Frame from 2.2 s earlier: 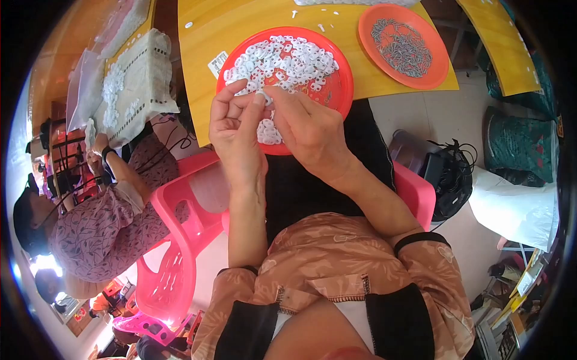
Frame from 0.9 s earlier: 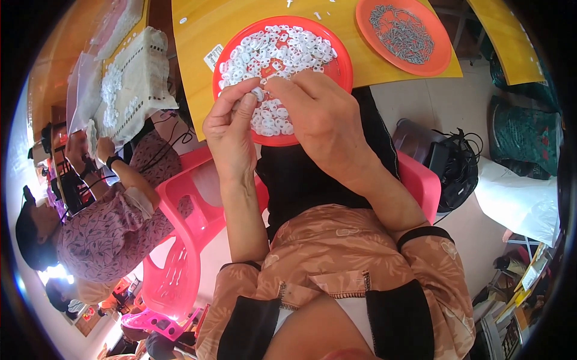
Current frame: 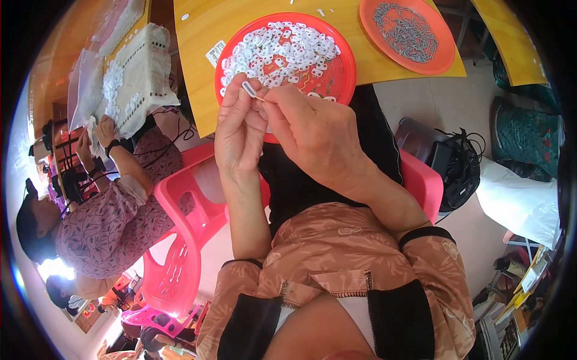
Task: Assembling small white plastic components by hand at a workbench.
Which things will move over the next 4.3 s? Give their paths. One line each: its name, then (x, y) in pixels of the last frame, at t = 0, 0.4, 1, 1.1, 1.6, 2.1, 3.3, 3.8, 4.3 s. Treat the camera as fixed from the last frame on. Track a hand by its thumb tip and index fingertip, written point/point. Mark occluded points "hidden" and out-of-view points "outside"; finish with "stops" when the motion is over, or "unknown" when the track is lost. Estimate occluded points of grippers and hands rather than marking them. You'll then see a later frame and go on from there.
white plastic cord-lock housing: (249, 89) (248, 88) (250, 89) (252, 89) (250, 88) (256, 83) stops
thin wooden toothpick: (261, 98) (261, 95) (263, 95) (265, 95) (261, 93) (267, 88) hidden hidden hidden
left hand: (241, 95)/(243, 75) (239, 94)/(241, 76) (242, 94)/(242, 80) (244, 94)/(244, 80) (242, 94)/(242, 79) (249, 86)/(250, 71) (253, 81)/(255, 72) (254, 85)/(248, 72) (257, 87)/(254, 73)
right hand: (274, 108)/(282, 107) (274, 107)/(284, 106) (272, 106)/(285, 108) (273, 104)/(284, 107) (271, 103)/(278, 101) (276, 98)/(279, 91) (285, 88)/(287, 87) (282, 95)/(276, 90) (283, 102)/(280, 78)

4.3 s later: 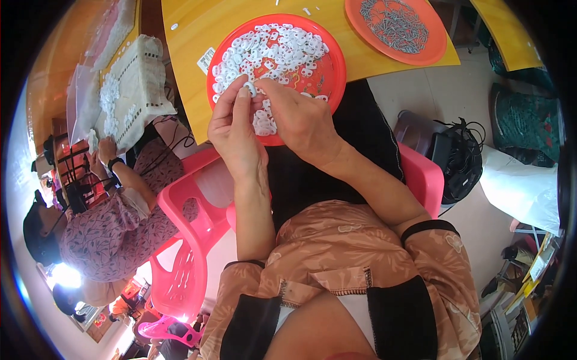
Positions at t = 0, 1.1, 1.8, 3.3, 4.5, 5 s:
white plastic cord-lock housing: (250, 88) (248, 97) (253, 111) (295, 151) hidden hidden
left hand: (246, 92)/(242, 77) (240, 94)/(240, 84) (245, 104)/(250, 102) (290, 139)/(300, 132) (311, 66)/(308, 60) (305, 106)/(303, 90)
right hand: (273, 104)/(268, 80) (293, 95)/(281, 84) (316, 14)/(322, 15) (314, 138)/(309, 129) (359, 102)/(350, 93) (340, 115)/(333, 107)

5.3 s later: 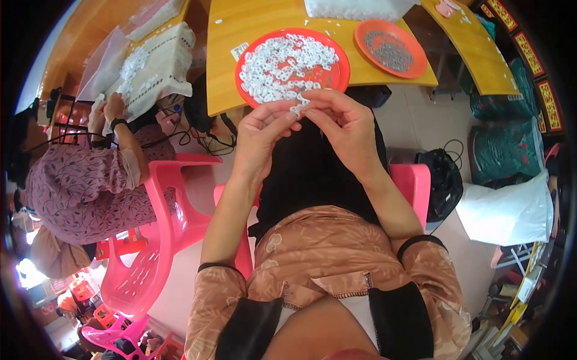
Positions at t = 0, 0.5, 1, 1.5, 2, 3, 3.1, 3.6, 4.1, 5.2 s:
small white plastic plunger: (296, 109) (285, 120) (284, 119) (285, 121) (289, 122) (289, 120) (289, 119) (287, 120) (281, 114) (271, 94)
left hand: (293, 115)/(295, 105) (285, 123)/(288, 116) (282, 122)/(286, 114) (283, 124)/(286, 116) (290, 127)/(289, 117) (290, 124)/(289, 115) (291, 123)/(290, 114) (287, 123)/(287, 115) (282, 118)/(282, 111) (268, 99)/(271, 89)
right hand: (314, 114)/(310, 96) (301, 114)/(298, 98) (298, 117)/(296, 104) (298, 118)/(296, 107) (301, 121)/(312, 111) (303, 119)/(303, 118) (302, 118)/(303, 118) (320, 97)/(322, 100) (314, 86)/(314, 83) (294, 88)/(282, 84)

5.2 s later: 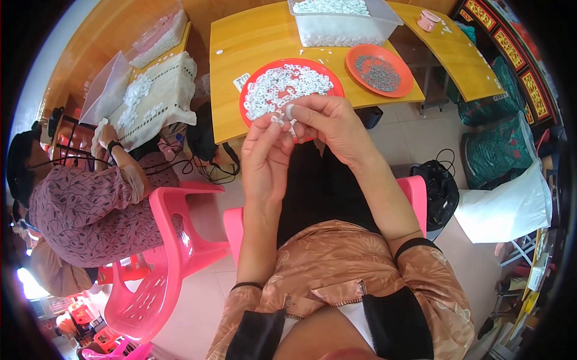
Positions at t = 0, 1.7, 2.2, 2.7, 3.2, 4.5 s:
small white plastic plunger: (277, 120) (290, 134) (300, 140) (289, 143) (296, 136) (301, 141)
white plastic cord-lock housing: (289, 112) (295, 127) (299, 133) (290, 135) (297, 130) (300, 134)
left hand: (275, 124)/(277, 115) (298, 136)/(301, 116) (302, 139)/(307, 121) (304, 142)/(296, 120) (305, 139)/(305, 120) (312, 144)/(306, 121)
right hand: (298, 113)/(286, 110) (309, 130)/(313, 123) (311, 135)/(306, 148) (309, 135)/(296, 148) (315, 131)/(311, 150) (318, 136)/(313, 153)

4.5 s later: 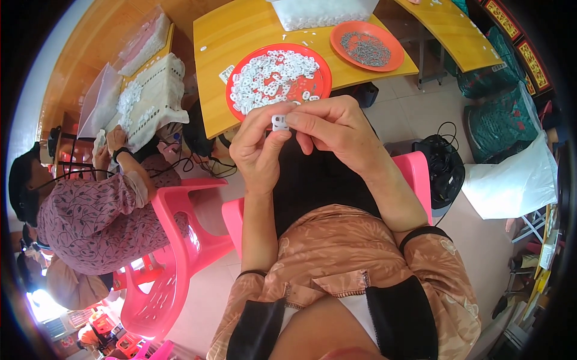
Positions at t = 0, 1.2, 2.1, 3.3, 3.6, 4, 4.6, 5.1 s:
small white plastic plunger: (280, 127) (283, 129) (283, 111) hidden hidden hidden hidden hidden
white plastic cord-lock housing: (279, 120) (283, 124) (283, 108) hidden hidden hidden hidden hidden
left hand: (293, 128)/(285, 106) (274, 130)/(291, 107) (267, 116)/(277, 97) (354, 315)/(370, 317) (371, 308)/(382, 311) (356, 318)/(368, 317) (347, 323)/(358, 321) (265, 325)/(284, 320)
right hand: (296, 119)/(294, 138) (287, 140)/(299, 125) (290, 115)/(296, 114) (308, 129)/(310, 132) (306, 131)/(306, 134) (310, 128)/(312, 132) (319, 124)/(318, 125) (304, 82)/(302, 80)

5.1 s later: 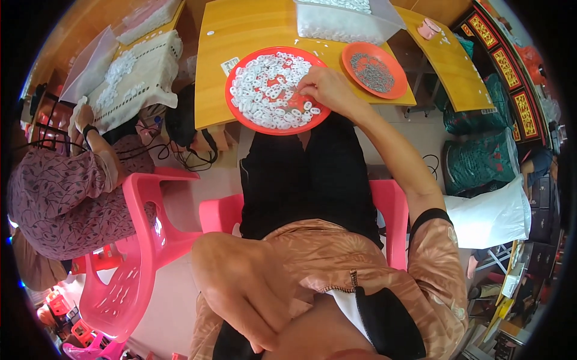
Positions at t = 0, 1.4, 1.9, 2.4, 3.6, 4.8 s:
small white plastic plunger: hidden hidden (289, 92) (297, 115) (281, 112) (284, 111)
left hand: (263, 344)/(281, 338) (285, 94)/(280, 92) (293, 97)/(288, 98) (291, 116)/(293, 107) (278, 120)/(274, 103) (281, 118)/(278, 105)
right hand: (307, 91)/(305, 88) (324, 99)/(323, 94) (436, 301)/(434, 305) (472, 332)/(470, 336) (297, 116)/(293, 105) (296, 115)/(306, 106)

